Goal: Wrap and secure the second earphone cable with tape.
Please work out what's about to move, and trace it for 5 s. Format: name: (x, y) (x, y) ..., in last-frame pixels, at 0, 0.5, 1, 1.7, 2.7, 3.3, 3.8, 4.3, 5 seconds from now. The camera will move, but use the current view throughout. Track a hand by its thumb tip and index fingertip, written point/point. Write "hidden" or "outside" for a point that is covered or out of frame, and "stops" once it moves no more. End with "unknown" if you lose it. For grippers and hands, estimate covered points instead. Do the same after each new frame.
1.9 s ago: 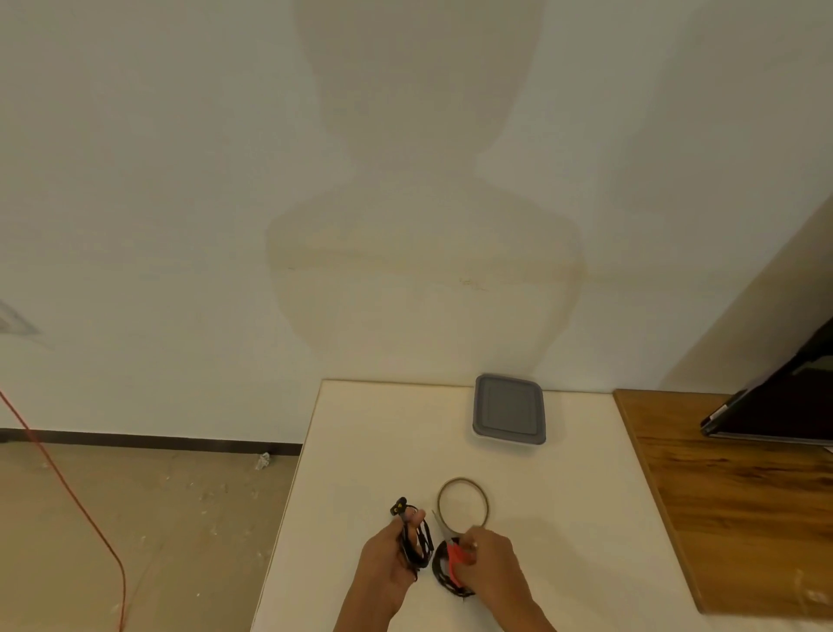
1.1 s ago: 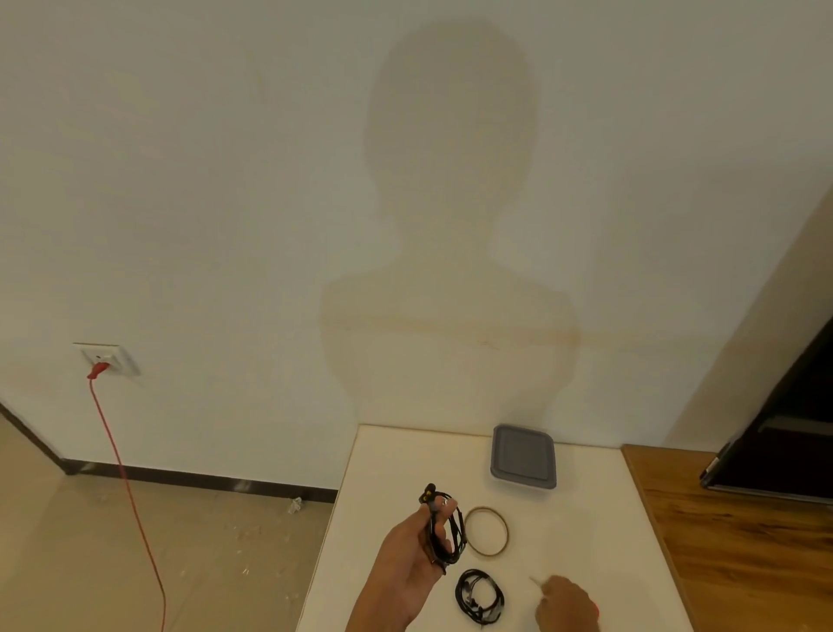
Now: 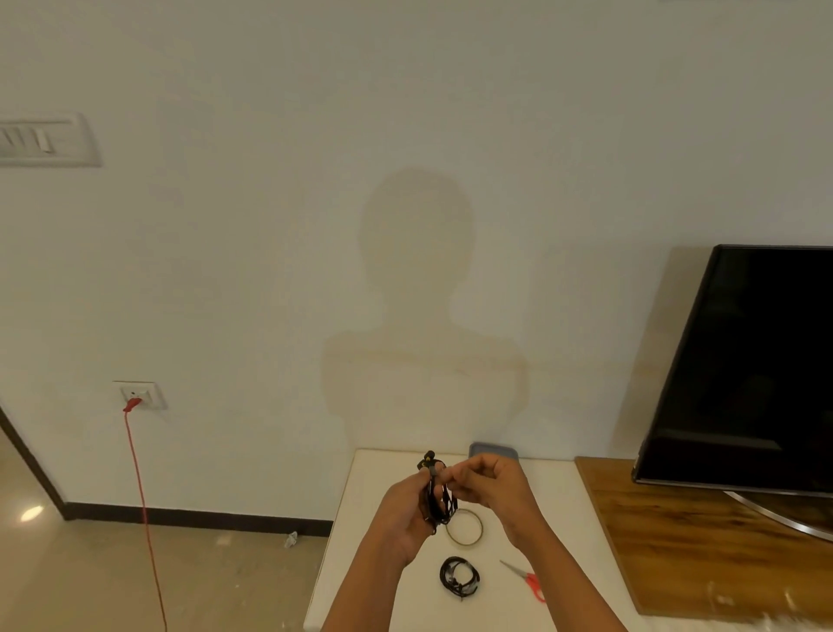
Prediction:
coiled black earphones: (437, 496) (431, 504) (439, 517) (443, 536) (453, 550) (454, 552) (457, 552) (449, 532) (448, 531)
left hand: (434, 474)/(448, 470) (429, 486)/(447, 483) (441, 498)/(458, 492) (440, 516)/(457, 514) (445, 534)/(455, 534) (446, 534)/(453, 533) (447, 539)/(450, 534) (450, 556)/(451, 552) (440, 526)/(446, 540)
right hand: (454, 472)/(452, 478) (454, 486)/(464, 494) (443, 510)/(446, 515) (450, 522)/(443, 532) (452, 529)/(443, 544) (450, 529)/(443, 540) (451, 531)/(448, 545) (455, 543)/(443, 562) (446, 536)/(439, 548)

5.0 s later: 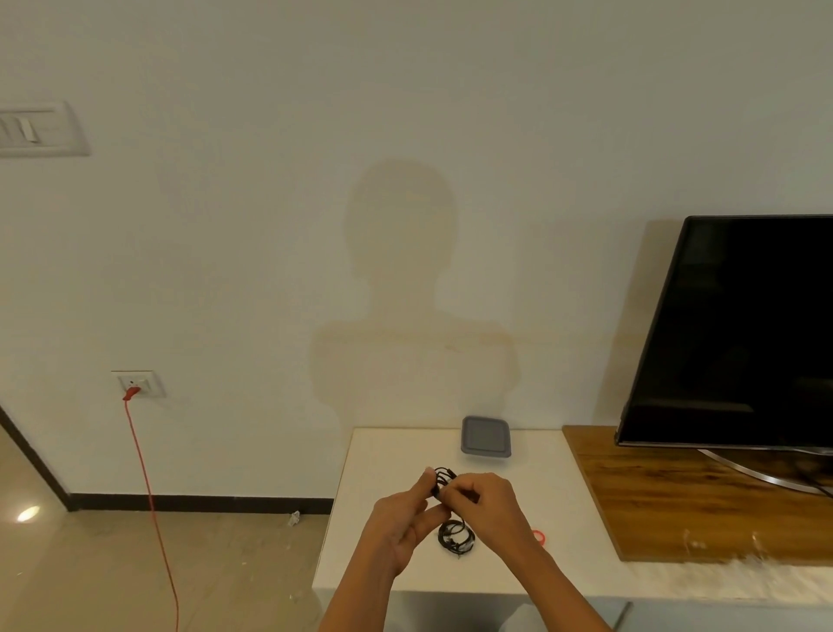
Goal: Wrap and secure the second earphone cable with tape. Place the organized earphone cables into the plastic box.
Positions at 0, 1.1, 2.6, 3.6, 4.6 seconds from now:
coiled black earphones: (444, 483) (432, 476) (430, 452) (434, 496) (397, 519)
left hand: (436, 479)/(442, 492) (437, 485)/(448, 484) (433, 458)/(440, 454) (416, 488)/(429, 492) (387, 521)/(389, 512)
right hand: (441, 488)/(436, 499) (443, 481)/(437, 484) (440, 462)/(432, 465) (452, 492)/(430, 515) (416, 523)/(411, 523)

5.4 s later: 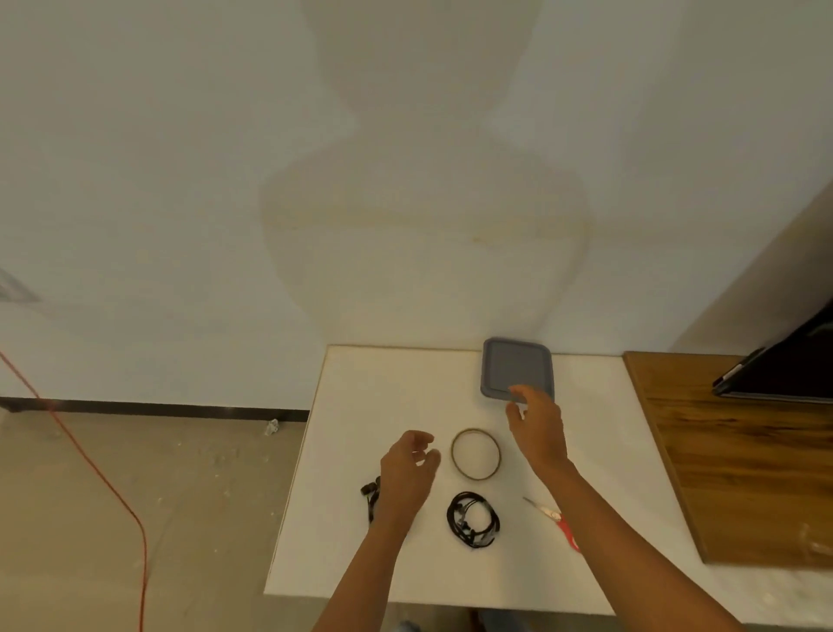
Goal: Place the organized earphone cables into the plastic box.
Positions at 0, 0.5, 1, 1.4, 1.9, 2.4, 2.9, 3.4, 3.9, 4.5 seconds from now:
coiled black earphones: (372, 498) (372, 498) (372, 498) (372, 498) (372, 498) (393, 515) (491, 406) (509, 412) stops
coiled black earphones: (472, 520) (472, 520) (472, 520) (472, 520) (472, 520) (472, 520) (472, 520) (472, 520) (472, 520) (510, 423)
thin tape roll: (475, 453) (475, 453) (475, 453) (475, 453) (475, 453) (475, 453) (475, 453) (475, 453) (475, 453) (474, 403)
gray square lid: (517, 369) (515, 377) (512, 419) (568, 400) (590, 434) stops
clear plastic box: (515, 383) (515, 389) (509, 429) (506, 410) stops
left hand: (438, 452)/(435, 439) (463, 441)/(464, 429) (467, 433)/(489, 456) (468, 436)/(476, 454) (364, 469)/(359, 459) (378, 517)/(373, 510) (467, 407)/(463, 394) (481, 406)/(485, 407) (444, 495)/(433, 505) (495, 421)/(487, 421)
right hand: (509, 405)/(510, 392) (474, 433)/(493, 402) (482, 455)/(492, 435) (602, 415)/(594, 407) (602, 457)/(608, 444) (405, 505)/(416, 507) (499, 405)/(506, 407) (510, 415)/(516, 421) (479, 518)/(502, 520) (525, 418)/(532, 415)

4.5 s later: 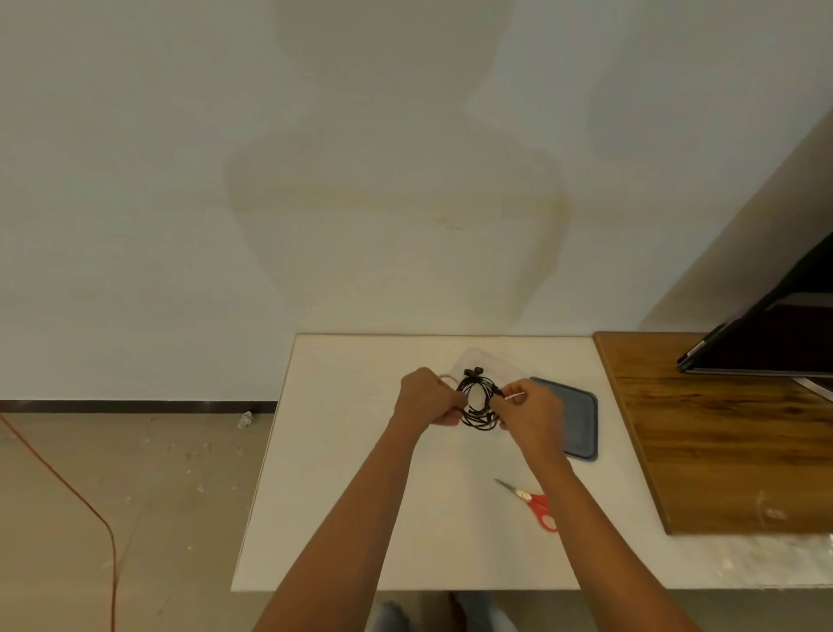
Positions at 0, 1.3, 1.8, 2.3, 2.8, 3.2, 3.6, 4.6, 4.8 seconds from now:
coiled black earphones: (479, 407) (484, 380) (480, 387) (467, 405) (466, 407) (466, 407) hidden hidden hidden
thin tape roll: (442, 388) (398, 423) (405, 418) stops
gray square lid: (570, 420) (570, 420) (570, 420) (570, 420) (551, 411) (554, 414) (486, 387) (467, 396) (468, 396)
clear plastic box: (479, 383) (479, 383) (479, 383) (467, 393) (469, 395) (469, 395) (469, 395) (467, 405) (468, 406)
left hand: (463, 405)/(456, 405) (424, 486)/(416, 470) (446, 402)/(439, 399) (454, 411)/(446, 392) (437, 406)/(434, 389) (425, 410)/(426, 406) (429, 408)/(426, 392) (431, 365)/(425, 381) (432, 363)/(430, 385)
right hand: (494, 401)/(501, 397) (504, 378)/(507, 376) (499, 383)/(501, 381) (480, 398)/(482, 397) (552, 393)/(572, 394) (546, 423)/(596, 434) (464, 422)/(470, 378) (504, 377)/(500, 396) (503, 377)/(496, 404)

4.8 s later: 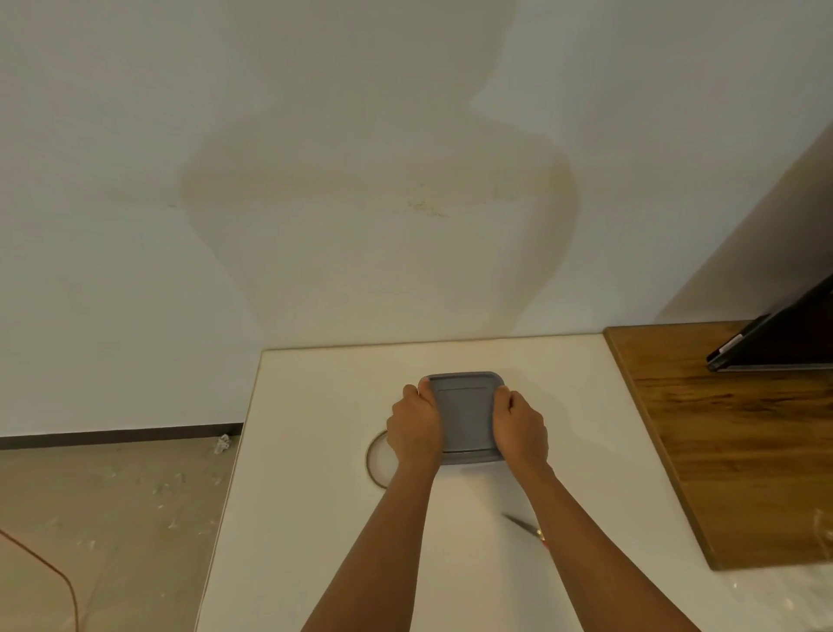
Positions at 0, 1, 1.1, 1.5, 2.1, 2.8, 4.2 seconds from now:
thin tape roll: (384, 460) (384, 460) (384, 460) (384, 460) (394, 462) (524, 412) (513, 384)
gray square lid: (466, 416) (467, 421) (468, 422) (458, 372) (430, 379) (428, 374) (438, 376)
clear plastic box: (466, 431) (467, 436) (468, 436) (458, 386) (430, 392) (429, 388) (437, 391)
left hand: (421, 379)/(421, 404) (420, 380)/(427, 405) (422, 380)/(427, 406) (414, 341)/(411, 360) (390, 433)/(371, 438) (400, 400)/(382, 382) (463, 474)/(446, 461)
right hand: (506, 390)/(499, 422) (504, 387)/(501, 425) (505, 387)/(502, 424) (494, 345)/(487, 374) (441, 443)/(449, 464) (541, 423)/(547, 420) (546, 542)/(542, 517)

